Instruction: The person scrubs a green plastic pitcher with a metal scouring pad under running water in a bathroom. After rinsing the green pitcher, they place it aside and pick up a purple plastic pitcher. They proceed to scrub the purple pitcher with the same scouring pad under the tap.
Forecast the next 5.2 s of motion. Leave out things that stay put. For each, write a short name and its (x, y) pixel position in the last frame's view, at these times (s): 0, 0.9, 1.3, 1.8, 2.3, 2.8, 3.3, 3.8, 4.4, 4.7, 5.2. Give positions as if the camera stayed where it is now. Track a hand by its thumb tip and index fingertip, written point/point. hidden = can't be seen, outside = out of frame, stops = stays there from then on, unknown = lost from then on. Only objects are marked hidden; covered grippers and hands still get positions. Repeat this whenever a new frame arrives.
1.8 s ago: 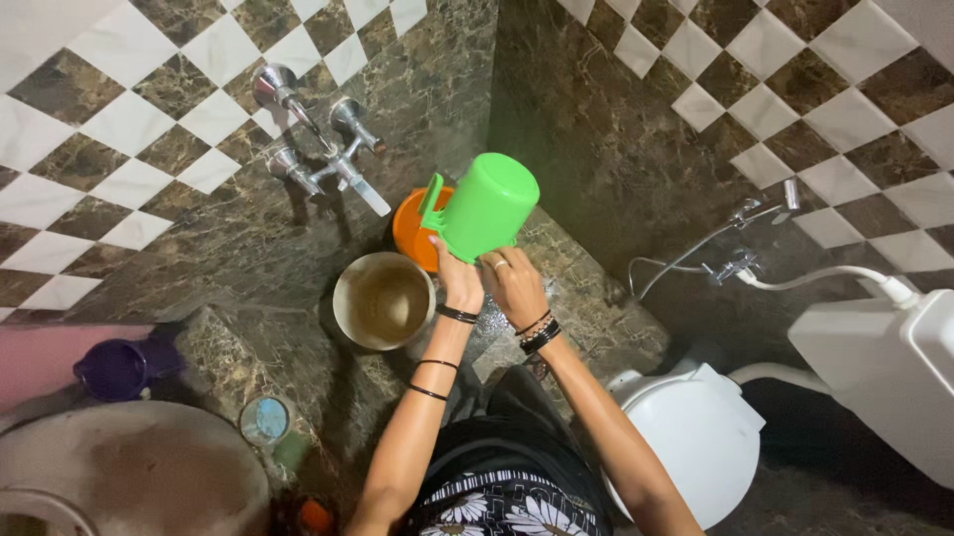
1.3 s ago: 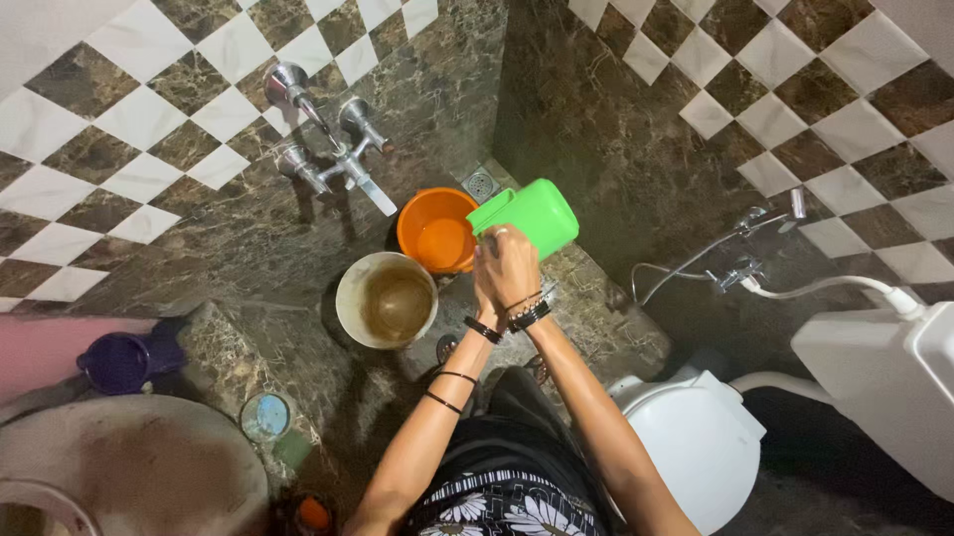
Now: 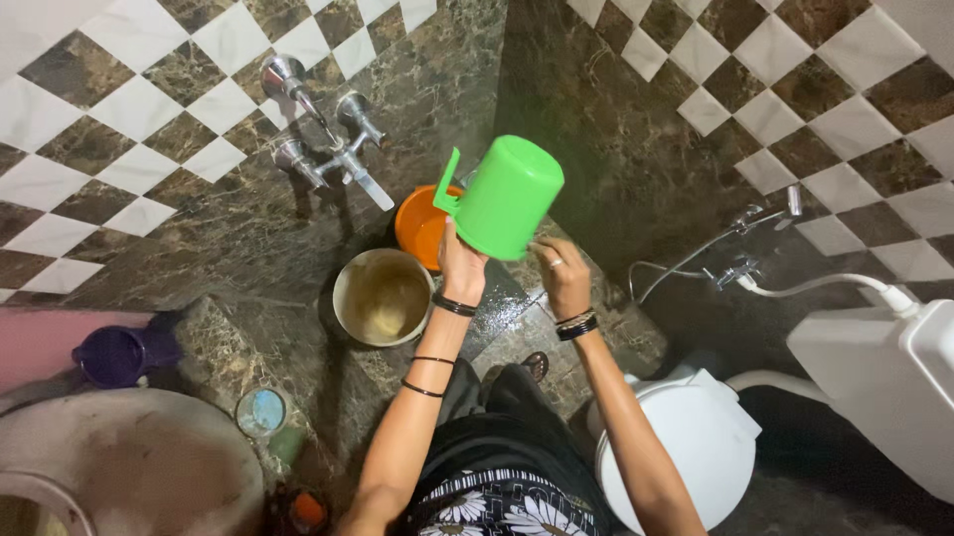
green plastic pitcher: (507, 198) (530, 182) (539, 183) (543, 226) (546, 237) (528, 226) (551, 230) (550, 234) (546, 231) stops
metal scouring pad: (537, 253) (513, 257) (503, 220) (514, 219) (525, 231) (536, 240) (531, 243) (547, 235) (540, 243) (540, 241) (533, 245)
left hand: (447, 218)/(465, 213) (465, 216)/(478, 196) (480, 219)/(483, 198) (487, 211)/(499, 215) (495, 218)/(503, 229) (486, 216)/(497, 224) (506, 225)/(512, 234) (505, 229)/(511, 235) (501, 222)/(511, 222) (501, 223)/(510, 228) (496, 223)/(505, 228)
right hand: (538, 252)/(535, 243) (492, 242)/(504, 228) (490, 206)/(500, 189) (505, 212)/(513, 205) (511, 224)/(516, 217) (519, 226)/(527, 221) (519, 229)/(530, 226) (532, 218)/(546, 218) (528, 234)/(536, 220) (529, 226)/(534, 207) (523, 244)/(524, 220)

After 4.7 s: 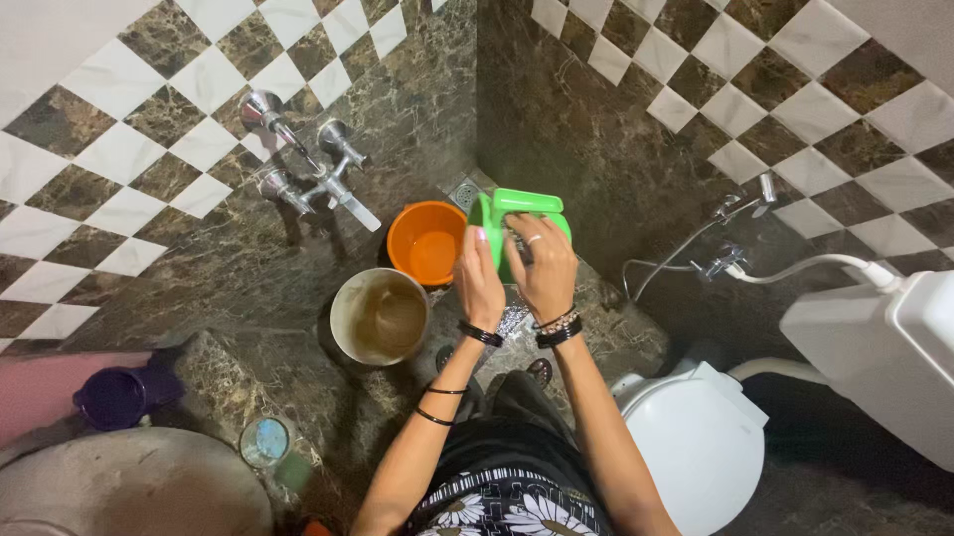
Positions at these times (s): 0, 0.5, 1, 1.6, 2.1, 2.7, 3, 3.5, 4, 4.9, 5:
green plastic pitcher: (525, 240) (521, 242) (526, 241) (525, 248) (520, 249) (521, 247) (512, 246) (524, 254) (523, 257) (508, 257) (518, 255)
metal scouring pad: (520, 249) (514, 254) (511, 247) (509, 249) (517, 256) (511, 261) (527, 263) (504, 278) (508, 275) (516, 269) (517, 268)
left hand: (481, 235)/(491, 239) (475, 236)/(486, 240) (474, 234)/(485, 243) (483, 228)/(490, 242) (486, 233)/(489, 238) (483, 231)/(492, 239) (471, 237)/(485, 245) (471, 248)/(486, 262) (474, 250)/(487, 262) (483, 250)/(489, 255) (484, 248)/(486, 246)
right hand: (508, 236)/(511, 217) (503, 254)/(502, 231) (496, 237)/(500, 225) (498, 239)/(501, 232) (508, 242)/(509, 231) (500, 248)/(500, 231) (518, 250)/(522, 232) (499, 277)/(492, 252) (494, 272)/(492, 254) (529, 251)/(530, 240) (505, 258)/(506, 244)

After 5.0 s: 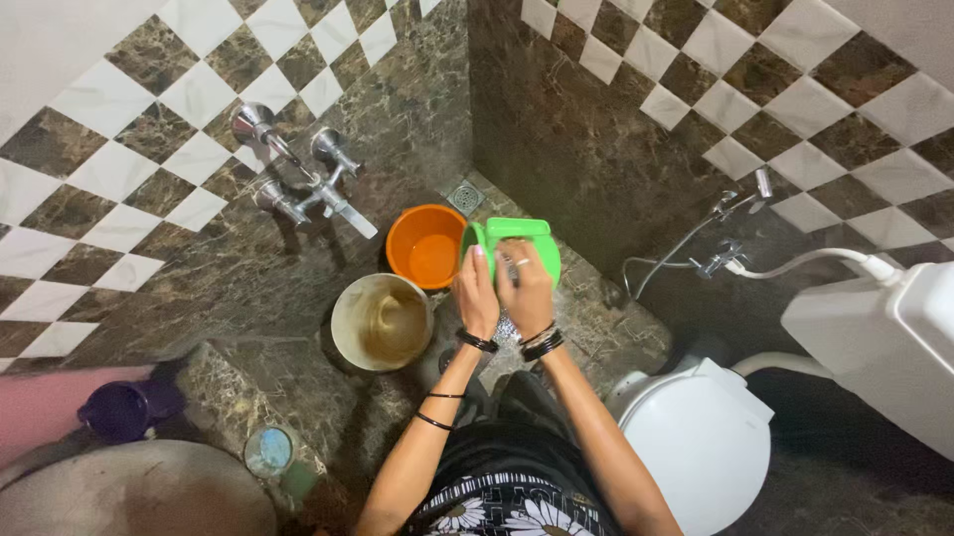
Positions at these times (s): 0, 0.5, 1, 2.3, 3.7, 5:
green plastic pitcher: (514, 256) (514, 249) (513, 251) (520, 264) (514, 260) (534, 265)
metal scouring pad: (513, 270) (509, 265) (496, 268) (519, 255) (528, 252) (519, 246)
left hand: (479, 250)/(482, 247) (469, 242)/(479, 248) (468, 240)/(477, 246) (488, 248)/(492, 254) (492, 245)/(494, 250) (495, 236)/(499, 237)
right hand: (500, 260)/(501, 246) (502, 256)/(501, 238) (484, 259)/(485, 239) (504, 237)/(512, 235) (511, 233)/(517, 228) (503, 232)/(506, 219)

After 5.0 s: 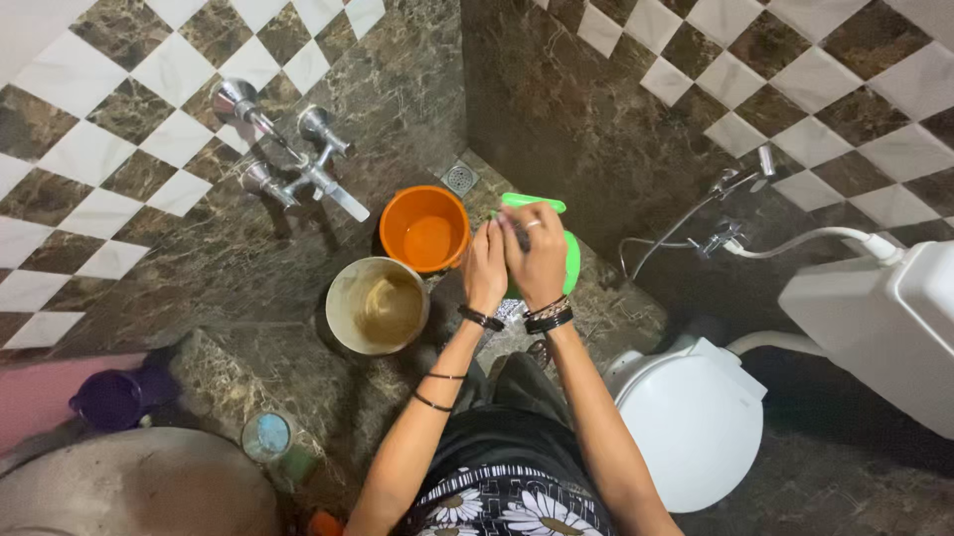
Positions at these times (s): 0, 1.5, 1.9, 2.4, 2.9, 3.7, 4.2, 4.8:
green plastic pitcher: (535, 255) (544, 257) (534, 254) (553, 258) (552, 261) (556, 259) (424, 289) (346, 405)
metal scouring pad: (520, 235) (527, 301) (581, 286) (532, 282) (533, 285) (534, 270) (416, 282) (277, 399)
left hand: (495, 226)/(499, 226) (483, 245)/(489, 238) (476, 236)/(495, 250) (485, 255)/(485, 237) (488, 250)/(492, 234) (497, 244)/(507, 258) (377, 284)/(394, 279) (307, 428)/(320, 414)
right hand: (504, 222)/(506, 208) (511, 284)/(508, 257) (565, 265)/(564, 243) (518, 280)/(520, 236) (520, 280)/(516, 251) (512, 257)/(535, 238) (401, 283)/(399, 263) (261, 404)/(266, 402)

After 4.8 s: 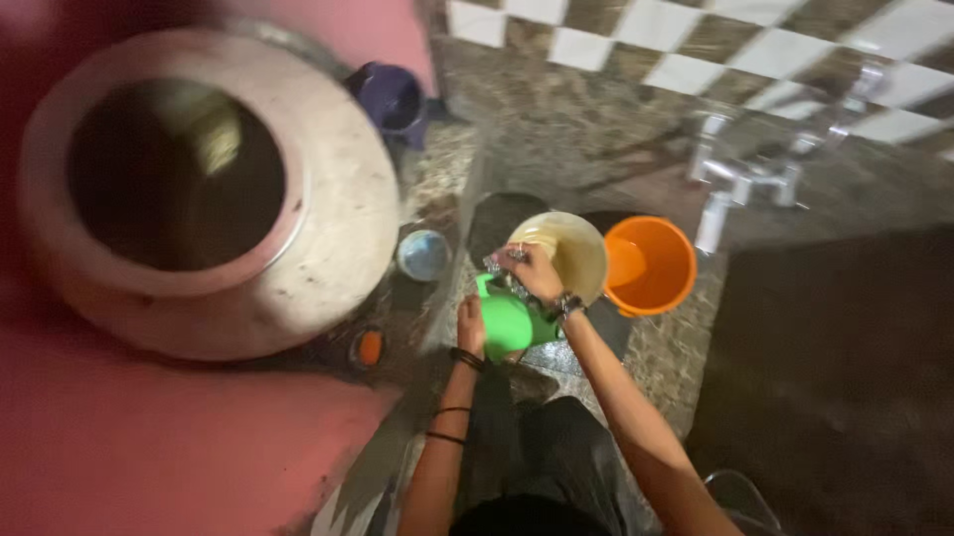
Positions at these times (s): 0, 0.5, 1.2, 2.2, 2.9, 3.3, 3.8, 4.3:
green plastic pitcher: (508, 320) (486, 305) (507, 279) (851, 475) (872, 501) (887, 501) (879, 493) (901, 512)
metal scouring pad: (505, 268) (415, 245) (505, 247) (867, 484) (910, 531) (940, 532) (944, 525) outside
left hand: (472, 295)/(486, 298) (450, 288)/(466, 294) (472, 264)/(487, 264) (849, 439)/(825, 440) (895, 478)/(867, 471) (917, 479)/(887, 472) (908, 468)/(878, 459) (921, 473)/(890, 464)
right hand: (496, 258)/(495, 257) (414, 246)/(414, 244) (495, 248)/(494, 239) (854, 471)/(884, 467) (906, 515)/(939, 515) (937, 517)/outside (941, 507)/outside outside

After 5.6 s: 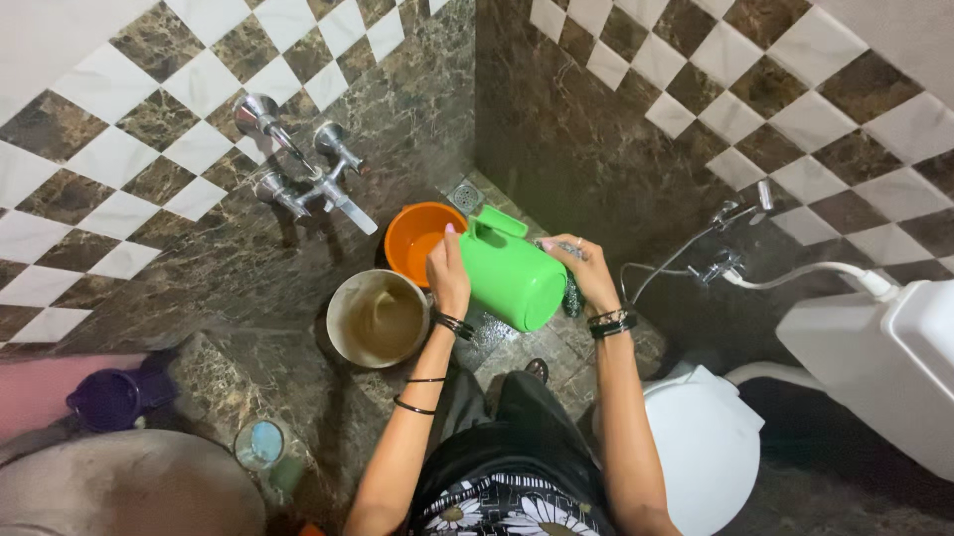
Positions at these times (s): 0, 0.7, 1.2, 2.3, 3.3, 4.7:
green plastic pitcher: (510, 277) (499, 294) (520, 282) (521, 250) (492, 250) (474, 263)
metal scouring pad: (572, 283) (545, 286) (566, 264) (516, 269) (554, 251) (504, 266)
left hand: (450, 229)/(461, 256) (469, 242)/(471, 261) (492, 257)/(498, 272) (482, 252)/(496, 239) (459, 252)/(469, 246) (414, 252)/(439, 265)
right hand: (549, 248)/(540, 246) (527, 288)/(527, 275) (546, 261)/(553, 247) (520, 284)/(514, 250) (544, 241)/(542, 221) (497, 272)/(492, 238)

